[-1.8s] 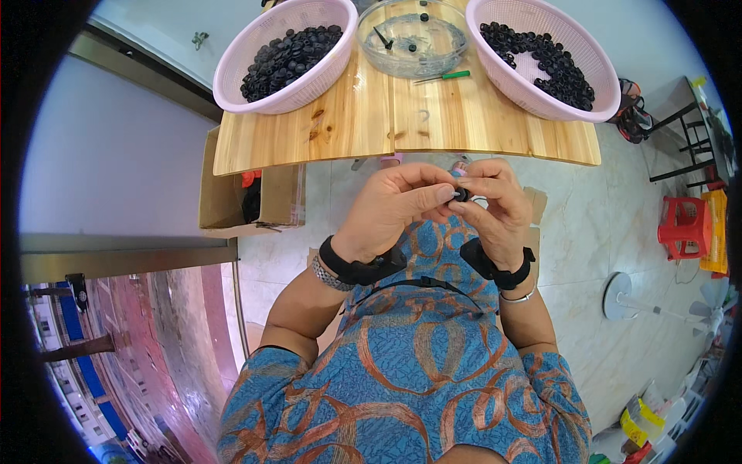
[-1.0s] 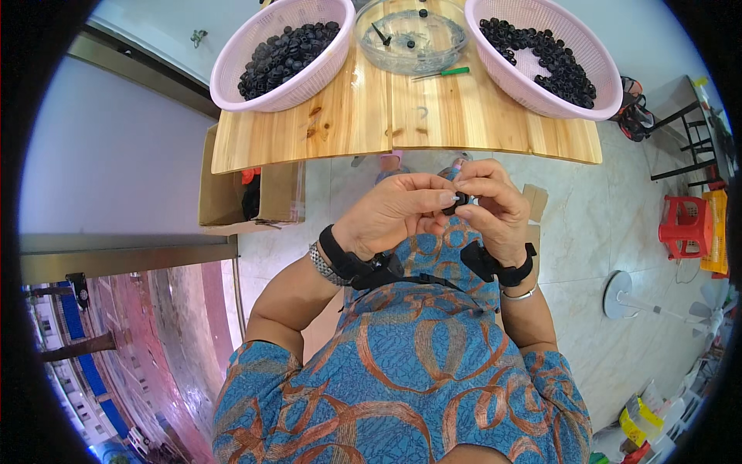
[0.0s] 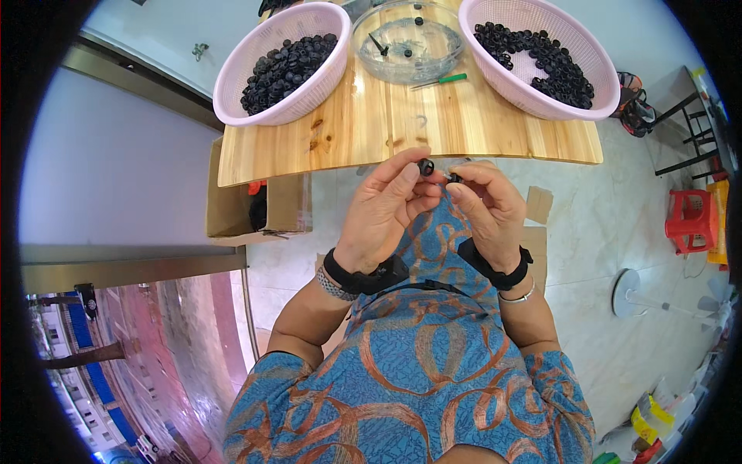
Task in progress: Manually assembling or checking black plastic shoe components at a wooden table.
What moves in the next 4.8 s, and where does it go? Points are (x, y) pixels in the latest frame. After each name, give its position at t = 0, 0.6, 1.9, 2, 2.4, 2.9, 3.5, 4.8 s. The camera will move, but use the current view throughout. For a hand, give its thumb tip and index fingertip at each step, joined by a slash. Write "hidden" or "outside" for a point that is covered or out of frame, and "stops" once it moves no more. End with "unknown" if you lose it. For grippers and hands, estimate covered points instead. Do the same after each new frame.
black plastic ring cap: (425, 167) (429, 175) (435, 182) (433, 182) (430, 182) (434, 185) (435, 184) (445, 189)
black plastic insert with metal clip: (453, 177) (453, 183) (451, 189) (450, 189) (448, 190) (449, 192) (453, 193) (462, 197)
left hand: (407, 168)/(426, 154) (416, 182)/(434, 164) (427, 192)/(436, 166) (424, 193)/(435, 167) (415, 189)/(430, 167) (421, 194)/(435, 168) (424, 194)/(437, 169) (433, 198)/(445, 173)
right hand: (453, 190)/(457, 173) (451, 194)/(459, 176) (452, 202)/(463, 186) (452, 201)/(462, 186) (453, 202)/(460, 188) (455, 203)/(462, 190) (457, 207)/(467, 193) (465, 209)/(477, 201)

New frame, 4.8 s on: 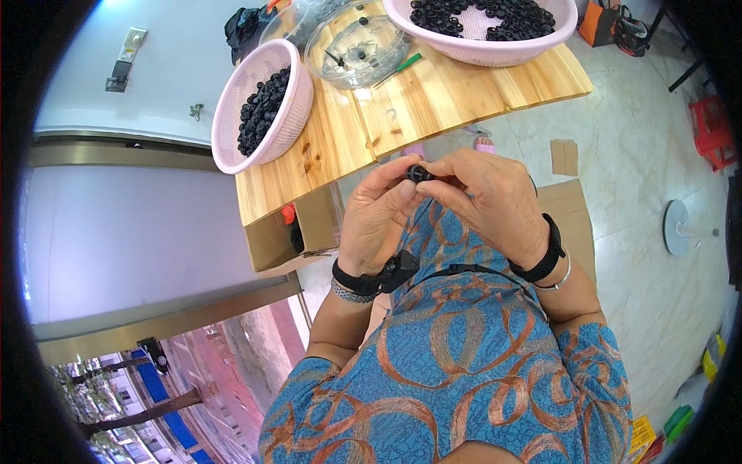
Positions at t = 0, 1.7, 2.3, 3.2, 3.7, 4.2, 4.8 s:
black plastic ring cap: (415, 174) (433, 189) (423, 183) (434, 193) (439, 205) (426, 179) hidden
black plastic insert with metal clip: (427, 176) (437, 189) (430, 183) (438, 192) (442, 203) (426, 179) hidden
left hand: (406, 186)/(411, 158) (432, 207)/(439, 183) (419, 197)/(422, 168) (424, 202)/(435, 176) (426, 208)/(436, 191) (411, 183)/(425, 164) (217, 107)/(219, 89)
right hand: (433, 188)/(444, 176) (452, 206)/(461, 193) (440, 197)/(445, 180) (444, 206)/(445, 176) (449, 220)/(446, 195) (440, 192)/(436, 171) (439, 165)/(439, 153)

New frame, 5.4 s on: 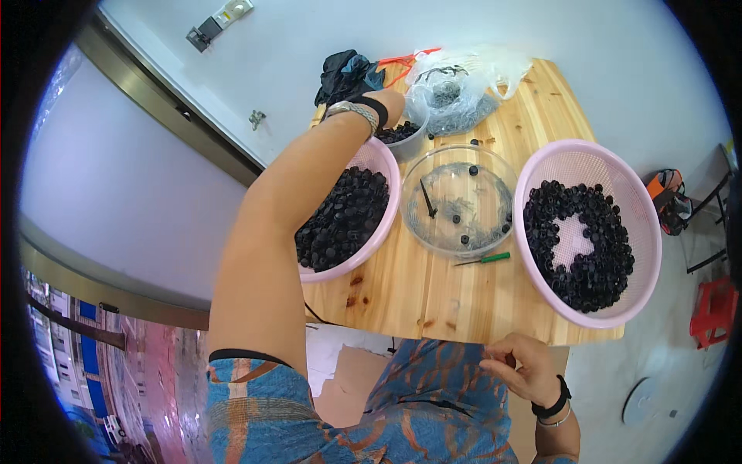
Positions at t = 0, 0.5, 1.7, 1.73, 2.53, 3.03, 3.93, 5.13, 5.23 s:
black plastic insert with metal clip: hidden hidden (382, 328) (381, 326) (380, 302) (419, 344) (447, 350) (461, 325) (461, 334)
left hand: (389, 122)/(389, 119) (392, 118)/(389, 116) (371, 328)/(387, 321) (370, 326)/(386, 319) (366, 309)/(380, 292) (407, 354)/(420, 330) (435, 356)/(447, 341) (448, 336)/(460, 317) (447, 342)/(461, 324)
right hand: (485, 367)/(492, 354) (484, 358)/(493, 346) (469, 196)/(475, 190) (472, 195)/(475, 189) (407, 310)/(406, 291) (432, 356)/(435, 343) (603, 256)/(608, 251) (486, 354)/(486, 347) (474, 362)/(473, 357)

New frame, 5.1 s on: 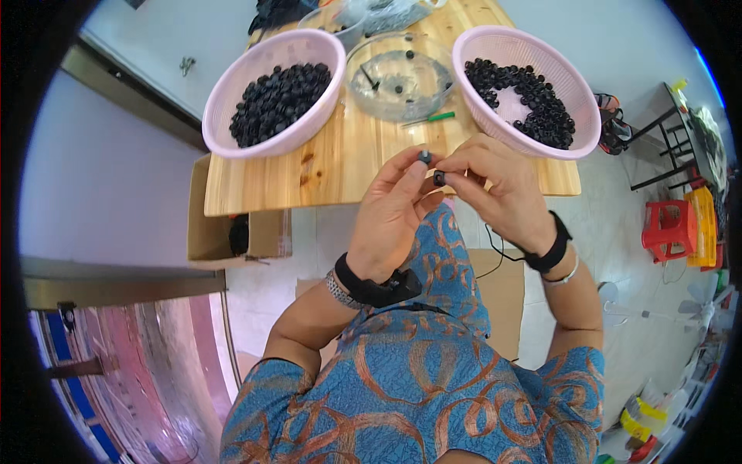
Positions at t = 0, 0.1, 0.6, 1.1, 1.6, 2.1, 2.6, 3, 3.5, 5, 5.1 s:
black plastic insert with metal clip: (424, 158) (426, 170) (416, 196) (426, 203) (445, 206) (455, 212) (470, 201) (459, 204) (459, 208) (434, 219) (435, 219)
black plastic ring cap: (439, 177) (430, 190) (421, 214) (428, 222) (439, 222) (446, 230) (411, 202) (419, 207) (424, 207) (414, 208) (416, 209)
left hand: (413, 169)/(421, 152) (414, 178)/(423, 162) (404, 204)/(415, 184) (417, 215)/(421, 194) (431, 216)/(435, 198) (441, 222)/(444, 207) (403, 207)/(411, 189) (412, 218)/(415, 190) (412, 218)/(419, 192) (404, 221)/(406, 196) (407, 222)/(407, 197)
right hand: (458, 177)/(456, 169) (447, 190)/(446, 182) (434, 203)/(431, 188) (438, 217)/(438, 198) (448, 215)/(450, 198) (453, 224)/(457, 206) (473, 212)/(473, 192) (462, 216)/(462, 193) (463, 220)/(463, 197) (444, 232)/(449, 220) (445, 233)/(451, 221)

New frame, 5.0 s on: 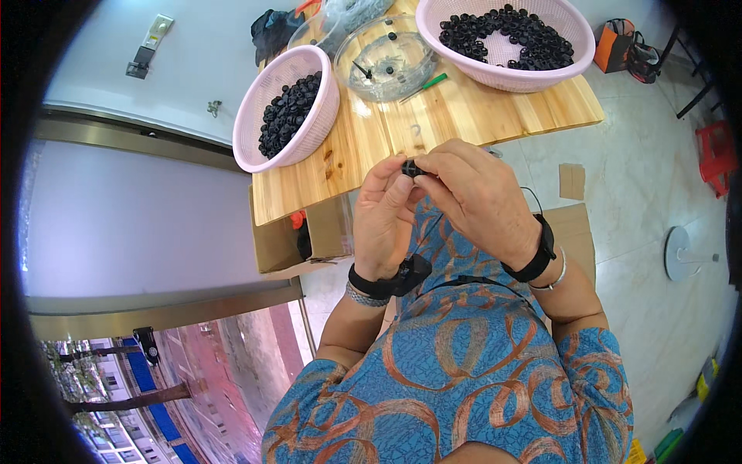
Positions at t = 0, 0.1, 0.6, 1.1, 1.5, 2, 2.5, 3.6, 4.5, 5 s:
black plastic insert with metal clip: (417, 171) (418, 171) (424, 174) (425, 180) (420, 181) (430, 197) (437, 197) hidden hidden hidden
black plastic ring cap: (409, 168) (410, 168) (417, 173) (419, 179) (415, 181) (426, 200) (434, 199) hidden hidden hidden
left hand: (401, 182)/(399, 159) (403, 182)/(399, 159) (411, 188)/(406, 166) (414, 193)/(412, 173) (411, 194)/(410, 172) (418, 205)/(422, 180) (421, 205)/(430, 187) (329, 39)/(332, 35) (386, 46)/(389, 44) (272, 68)/(283, 59)
right hand: (433, 182)/(433, 168) (434, 182)/(434, 168) (438, 187)/(441, 174) (438, 193)/(439, 179) (436, 192)/(436, 180) (439, 220)/(450, 186) (441, 215)/(452, 185) (452, 167)/(460, 155) (410, 121)/(416, 105) (402, 51)/(406, 50)

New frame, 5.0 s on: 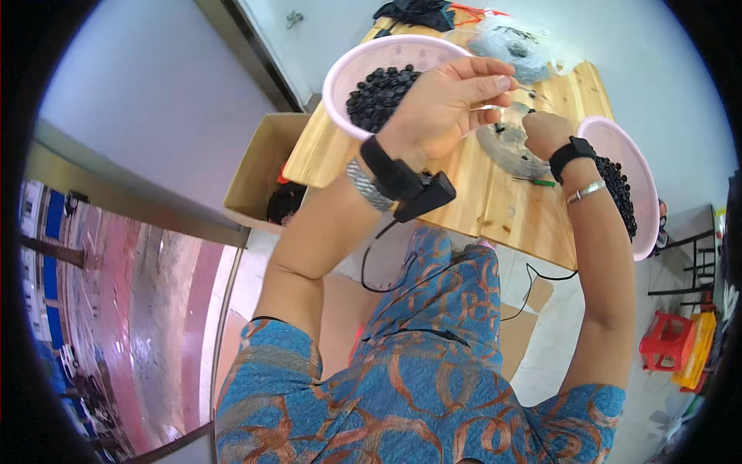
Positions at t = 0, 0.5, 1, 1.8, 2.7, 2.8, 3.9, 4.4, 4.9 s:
black plastic insert: hidden hidden hidden (517, 229) (535, 267) (537, 267) (516, 240) (527, 206) (532, 232)
left hand: (509, 85)/(519, 85) (459, 308)/(464, 295) (458, 302)/(460, 290) (504, 233)/(511, 215) (517, 264)/(529, 249) (518, 264)/(530, 250) (496, 243)/(505, 235) (509, 210)/(515, 199) (514, 230)/(524, 217)
right hand: (536, 134)/(537, 135) (528, 143)/(528, 143) (528, 122)/(525, 119) (537, 239)/(535, 227) (542, 267)/(544, 256) (541, 267)/(544, 255) (607, 196)/(608, 189) (600, 184)/(600, 183) (537, 257)/(545, 245)

